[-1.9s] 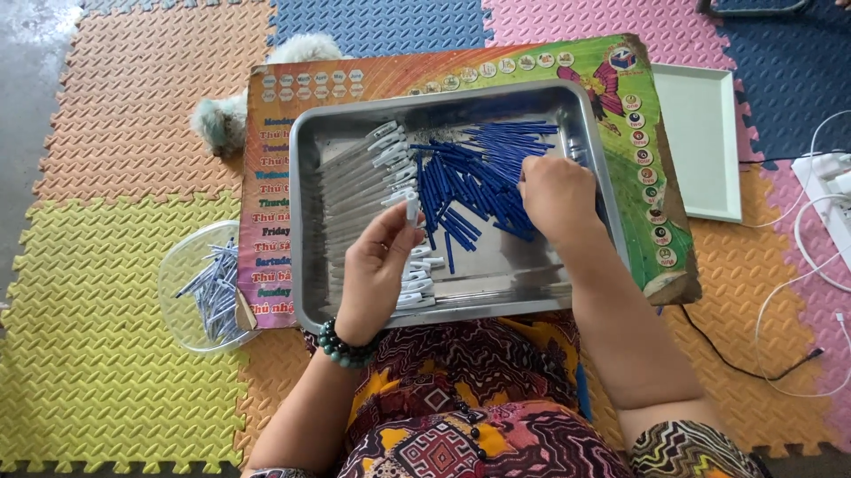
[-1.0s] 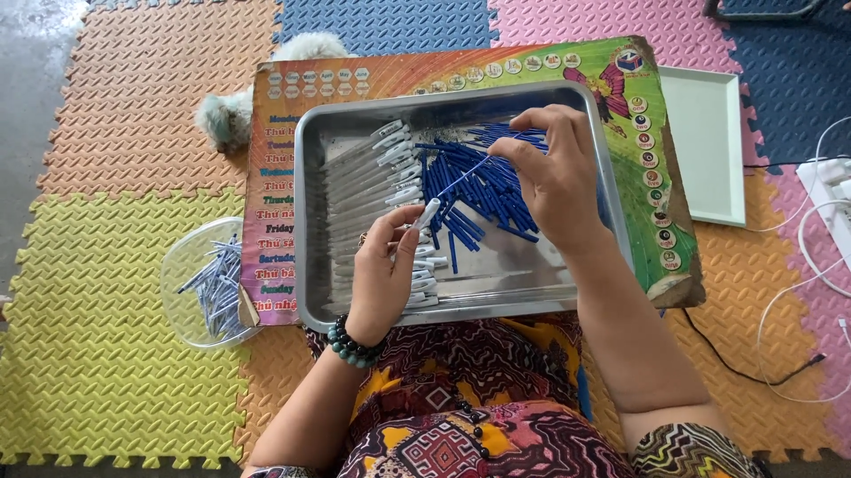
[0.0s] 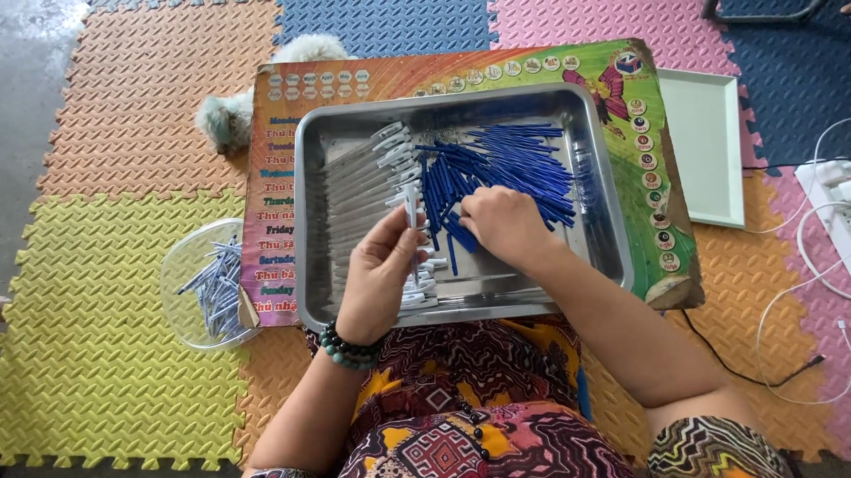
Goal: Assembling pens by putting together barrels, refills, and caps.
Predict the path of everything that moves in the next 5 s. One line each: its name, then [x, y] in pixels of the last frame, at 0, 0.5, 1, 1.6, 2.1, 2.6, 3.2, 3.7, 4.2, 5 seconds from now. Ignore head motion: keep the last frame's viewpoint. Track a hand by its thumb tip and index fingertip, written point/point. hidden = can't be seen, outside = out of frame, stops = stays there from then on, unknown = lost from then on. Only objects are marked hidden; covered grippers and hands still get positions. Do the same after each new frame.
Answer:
clear pen barrel with white clip: [412, 223] [430, 242] [436, 244] [435, 242] [434, 242] stops
short blue pen tube: [460, 215] [459, 184] [459, 187] [455, 193] [457, 194] [456, 195] [457, 198] [458, 200] [459, 212] [454, 211]
left hand: [413, 230]/[413, 202] [425, 251]/[429, 219] [431, 254]/[436, 226] [428, 253]/[436, 226] [426, 253]/[436, 228] [429, 253]/[438, 228] stops
right hand: [465, 220]/[473, 218] [465, 183]/[461, 149] [462, 187]/[464, 159] [463, 189]/[456, 174] [467, 183]/[457, 175] [469, 181]/[458, 175] [469, 187]/[461, 181] [470, 188]/[462, 184] [466, 207]/[458, 194] [458, 206]/[447, 196]

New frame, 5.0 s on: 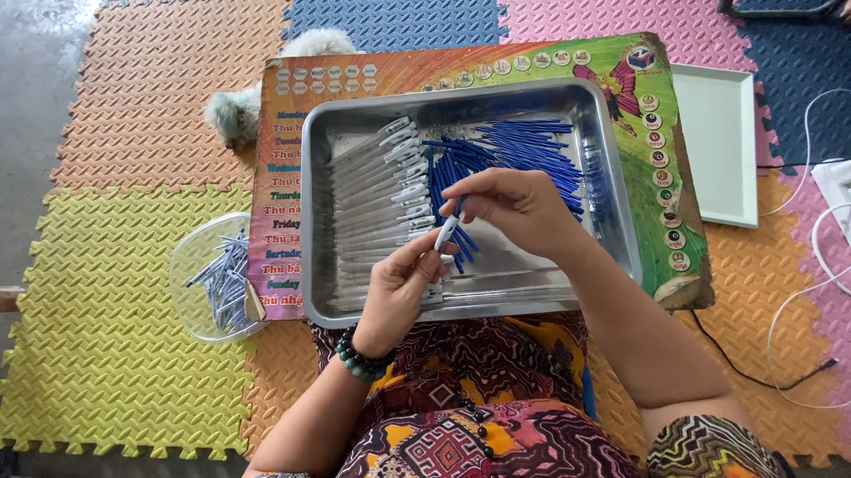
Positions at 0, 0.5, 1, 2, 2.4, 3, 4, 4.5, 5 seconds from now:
clear pen barrel with white clip: [440, 246] [439, 242] [442, 242] [445, 245] [229, 204] hidden hidden hidden hidden
clear pen barrel with white clip: hidden hidden hidden hidden hidden hidden [411, 222] [442, 231] [438, 230]
left hand: [435, 255]/[445, 228] [432, 253]/[441, 229] [435, 254]/[442, 230] [439, 254]/[447, 233] [233, 232]/[220, 206] [238, 242]/[230, 224] [396, 245]/[397, 218] [440, 256]/[436, 224] [439, 258]/[431, 226]
right hand: [462, 203]/[450, 193] [461, 205]/[459, 212] [462, 203]/[472, 217] [454, 202]/[475, 218] [485, 172]/[484, 170] [456, 153]/[458, 147] [470, 154]/[473, 152] [448, 165]/[437, 156] [453, 188]/[450, 174]

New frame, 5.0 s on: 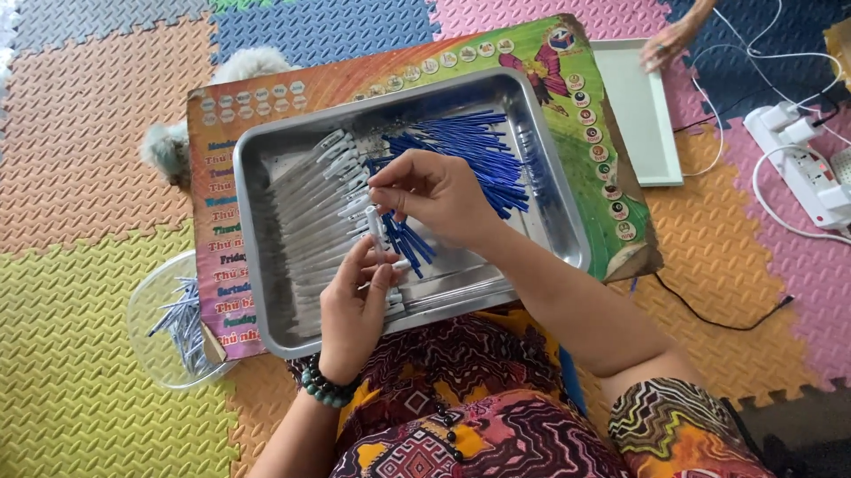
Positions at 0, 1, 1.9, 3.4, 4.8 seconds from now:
clear pen barrel with white clip: [378, 239] [378, 244] [358, 239] [363, 238] [379, 245]
thin blue ink refill: hidden [434, 149] [390, 169] hidden hidden
short blue pen tube: hidden hidden hidden [423, 188] [385, 186]
left hand: [383, 267]/[370, 236] [382, 268]/[373, 236] [354, 265]/[358, 231] [360, 264]/[363, 230] [373, 267]/[379, 234]
right hand: [381, 196]/[376, 183] [420, 159]/[415, 153] [417, 139]/[402, 145] [438, 190]/[443, 189] [385, 163]/[379, 158]

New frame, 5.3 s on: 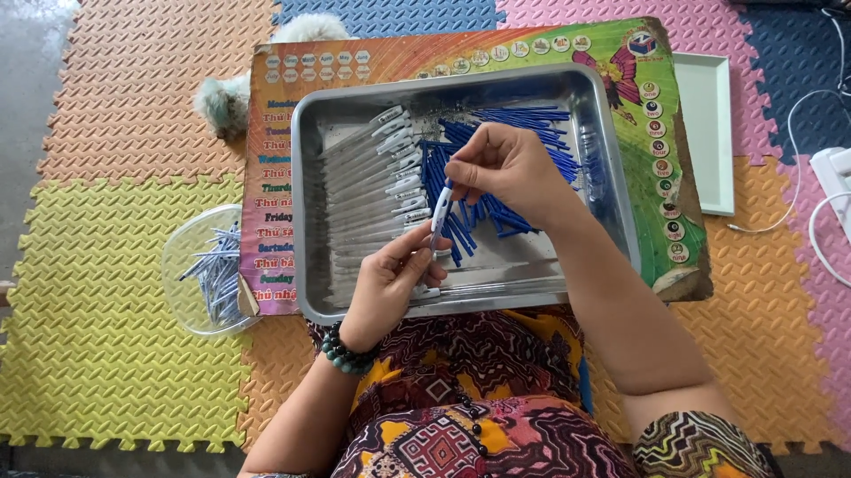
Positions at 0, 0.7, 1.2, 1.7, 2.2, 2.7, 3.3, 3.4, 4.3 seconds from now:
clear pen barrel with white clip: [436, 228] [439, 231] [438, 233] [442, 233] [420, 224] [185, 263] [233, 307] stops
clear pen barrel with white clip: hidden hidden hidden hidden hidden hidden [385, 271] [386, 269] [425, 241]
left hand: [424, 252]/[433, 219] [425, 252]/[434, 220] [426, 255]/[435, 223] [430, 258]/[438, 226] [406, 254]/[414, 219] [182, 290]/[176, 268] [392, 277]/[399, 262] [397, 275]/[399, 263] [414, 243]/[425, 222]
right hand: [450, 166]/[457, 164] [450, 183]/[459, 191] [447, 187]/[457, 190] [448, 188]/[467, 192] [452, 159]/[459, 173] [503, 165]/[506, 163] [502, 157]/[502, 150] [481, 158]/[475, 151] [463, 151]/[465, 148]

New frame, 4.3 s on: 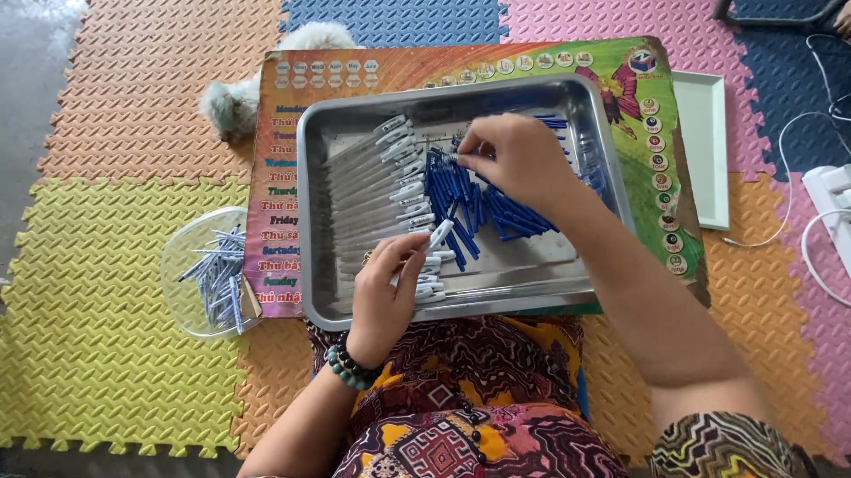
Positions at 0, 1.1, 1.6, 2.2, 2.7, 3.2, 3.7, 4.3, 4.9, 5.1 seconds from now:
clear pen barrel with white clip: [428, 248] [432, 247] [431, 247] [424, 244] [422, 243] [424, 243] [422, 240] [415, 237] [421, 232] [421, 232]
thin blue ink refill: hidden hidden hidden hidden [474, 199] [473, 202] [454, 213] hidden hidden hidden
small metal spring: [453, 155] [457, 212] hidden hidden hidden hidden hidden hidden hidden hidden
right hand: [466, 161]/[468, 158] [472, 211]/[469, 211] [466, 222]/[457, 222] [541, 190]/[540, 187] [504, 178]/[497, 179] [503, 181]/[494, 184] [470, 206]/[461, 189] [464, 250]/[464, 241] [459, 216]/[452, 215] [460, 213]/[452, 212]

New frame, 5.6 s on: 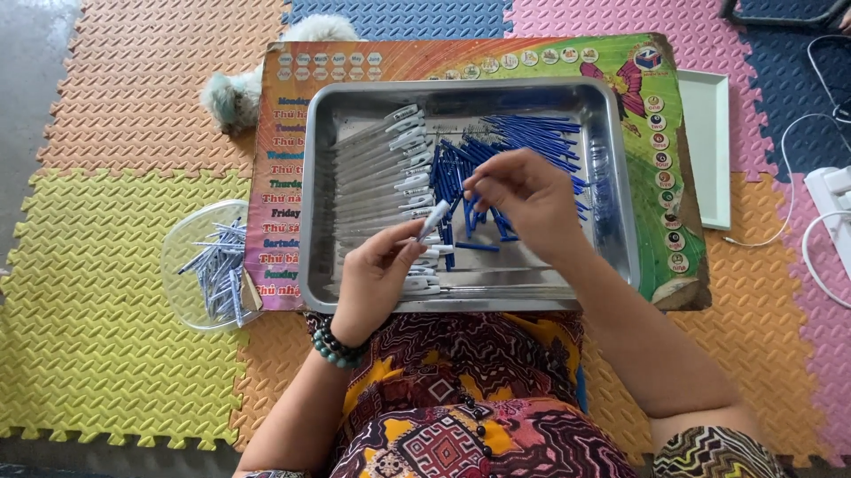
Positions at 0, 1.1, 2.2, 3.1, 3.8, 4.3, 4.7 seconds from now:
clear pen barrel with white clip: [424, 232] [435, 238] [430, 236] [431, 234] [432, 233] [426, 231] [195, 217]
short blue pen tube: [467, 189] [476, 199] [470, 200] [470, 200] [461, 210] hidden hidden
left hand: [415, 244]/[421, 219] [423, 249]/[433, 229] [416, 244]/[427, 227] [417, 246]/[433, 222] [416, 245]/[428, 226] [411, 245]/[418, 223] [195, 245]/[184, 221]
right hand: [479, 181]/[477, 171] [487, 185]/[495, 174] [484, 193]/[475, 187] [483, 191]/[473, 183] [467, 212]/[459, 207] [464, 205]/[458, 186] [502, 185]/[498, 176]

